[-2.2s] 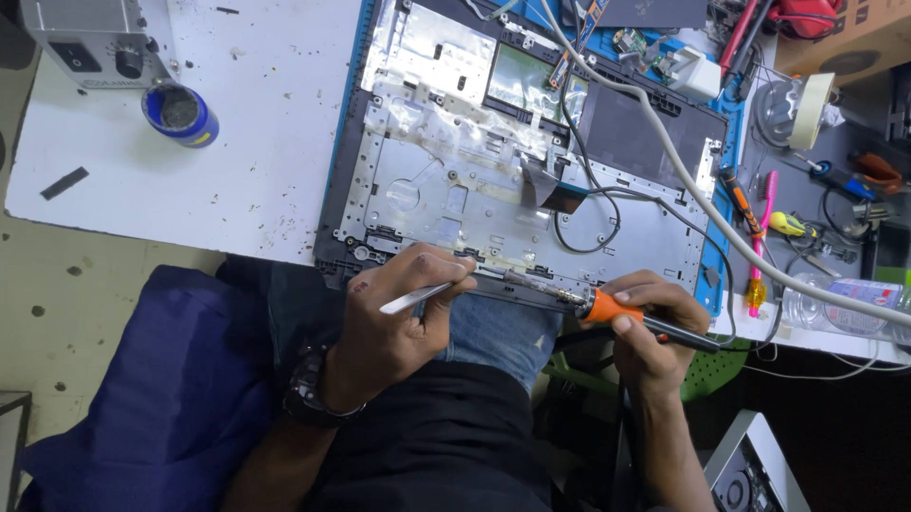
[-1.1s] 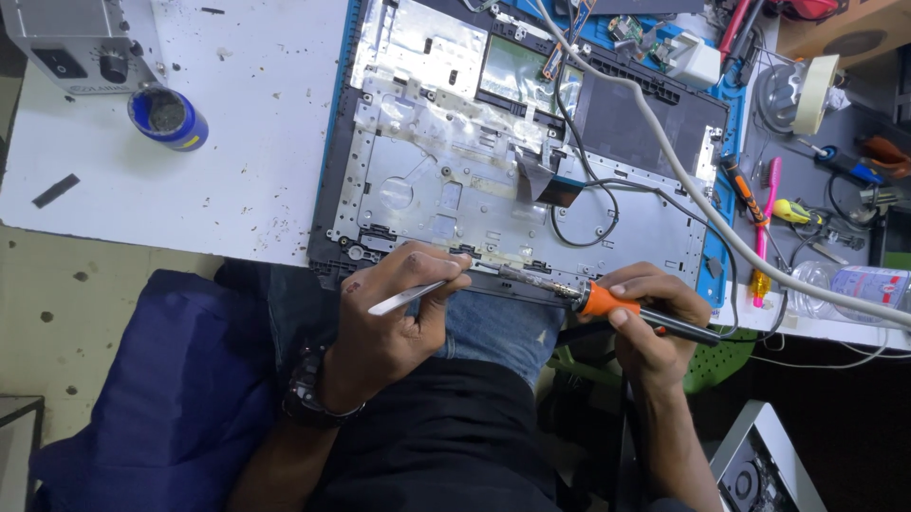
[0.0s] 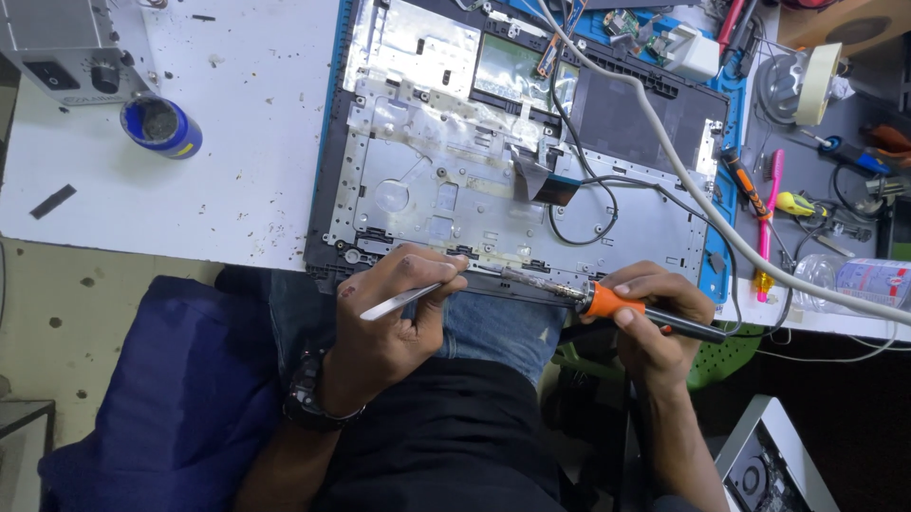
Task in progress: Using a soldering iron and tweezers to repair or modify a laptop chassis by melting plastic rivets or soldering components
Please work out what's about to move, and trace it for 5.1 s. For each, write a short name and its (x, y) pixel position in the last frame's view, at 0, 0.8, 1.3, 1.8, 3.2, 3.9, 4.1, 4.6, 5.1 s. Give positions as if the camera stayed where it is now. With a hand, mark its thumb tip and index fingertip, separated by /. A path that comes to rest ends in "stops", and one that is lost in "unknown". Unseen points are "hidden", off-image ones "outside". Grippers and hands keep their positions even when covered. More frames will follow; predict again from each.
orange and black soldering iron: (606, 302) (609, 301) (641, 327) (686, 338) (739, 336) (640, 315) (626, 314) (610, 312) (611, 316)
metal tweezers: (403, 299) (406, 300) (398, 301) (403, 288) (354, 260) (408, 302) (403, 303) stops
laptop chassis: (515, 164) (515, 164) (568, 195) (572, 190) (531, 188) (545, 174) stops
left hand: (473, 275)/(465, 280) (475, 279)/(467, 281) (464, 275)/(464, 283) (454, 264)/(443, 275) (379, 274)/(401, 250) (471, 279)/(474, 286) stops
right hand: (620, 309)/(627, 297) (621, 308)/(627, 295) (659, 323)/(650, 311) (710, 329)/(685, 319) (777, 316)/(735, 315) (634, 327)/(637, 302) (619, 312)/(617, 292) (608, 314)/(606, 295) (606, 315)/(604, 298)

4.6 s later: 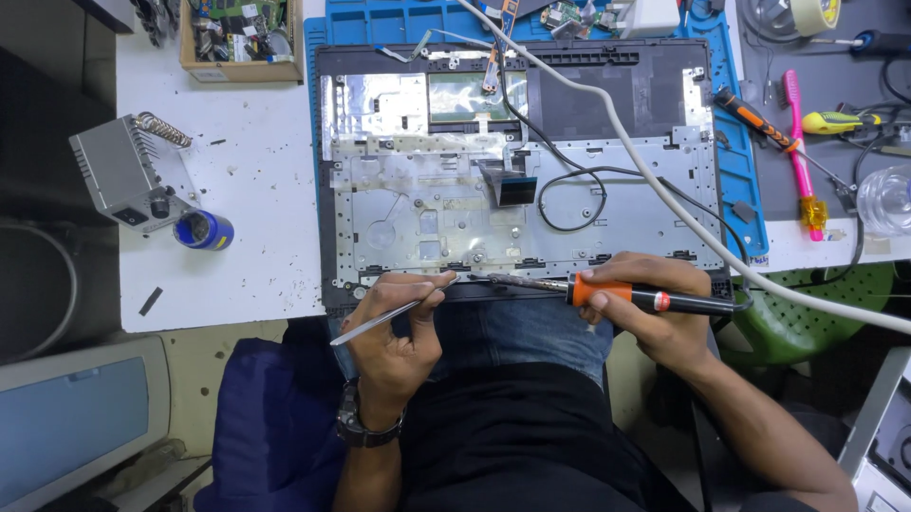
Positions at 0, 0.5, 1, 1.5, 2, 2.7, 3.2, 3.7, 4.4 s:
orange and black soldering iron: (595, 290) (597, 294) (595, 297) (592, 292) (600, 288) (588, 294) (615, 292) (652, 300) (553, 347)
right hand: (593, 292)/(587, 274) (590, 294)/(586, 278) (589, 296)/(585, 282) (587, 297)/(585, 278) (601, 287)/(596, 273) (580, 296)/(579, 280) (613, 295)/(610, 278) (727, 292)/(657, 284) (536, 363)/(499, 331)

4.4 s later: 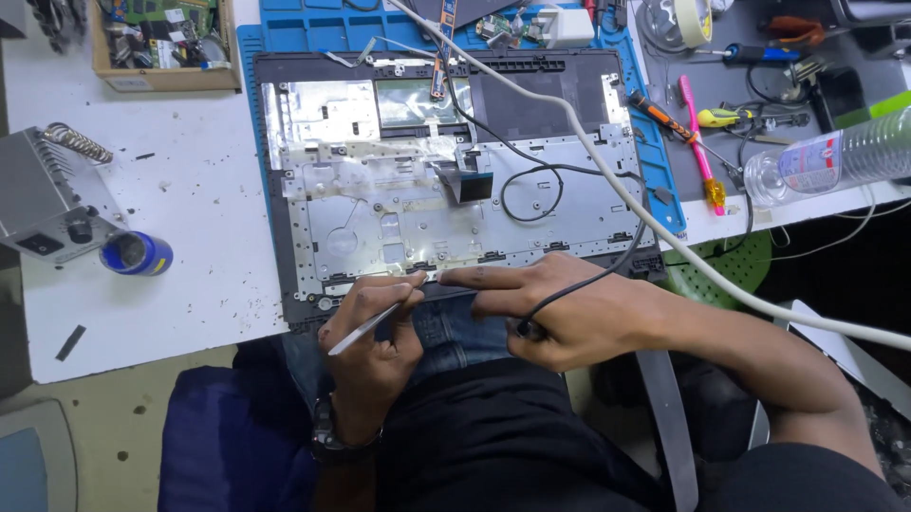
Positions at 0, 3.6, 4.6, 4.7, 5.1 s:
orange and black soldering iron: (532, 327) (637, 262) (648, 253) stops
metal tweezers: (367, 326) (389, 294) (371, 313) (371, 311) (421, 332)
laptop chassis: (455, 178) (463, 171) (483, 168) stops
left hand: (416, 286)/(415, 288) (408, 317)/(403, 283) (426, 275)/(420, 279) (427, 274)/(421, 278) (449, 281)/(448, 287)
right hand: (519, 344)/(480, 320) (696, 210)/(624, 239) (715, 201)/(639, 238) (715, 200)/(640, 238) (721, 218)/(642, 235)

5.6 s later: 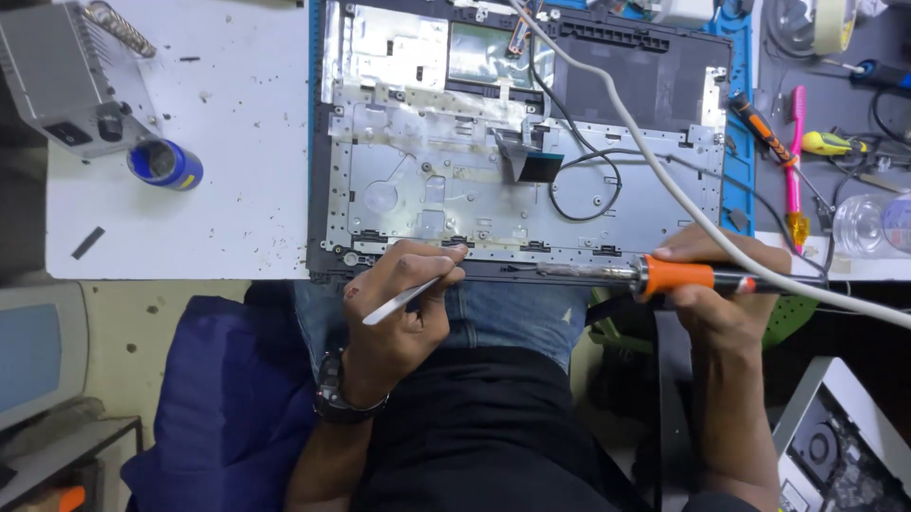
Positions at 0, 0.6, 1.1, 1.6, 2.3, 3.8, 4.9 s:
orange and black soldering iron: (669, 277) (613, 287) (598, 286) (612, 281) (618, 282) (603, 283) (599, 285)
right hand: (675, 302)/(662, 253) (615, 303)/(614, 274) (599, 307)/(598, 278) (626, 293)/(613, 271) (618, 276)/(625, 269) (620, 284)/(622, 268) (619, 285)/(621, 271)

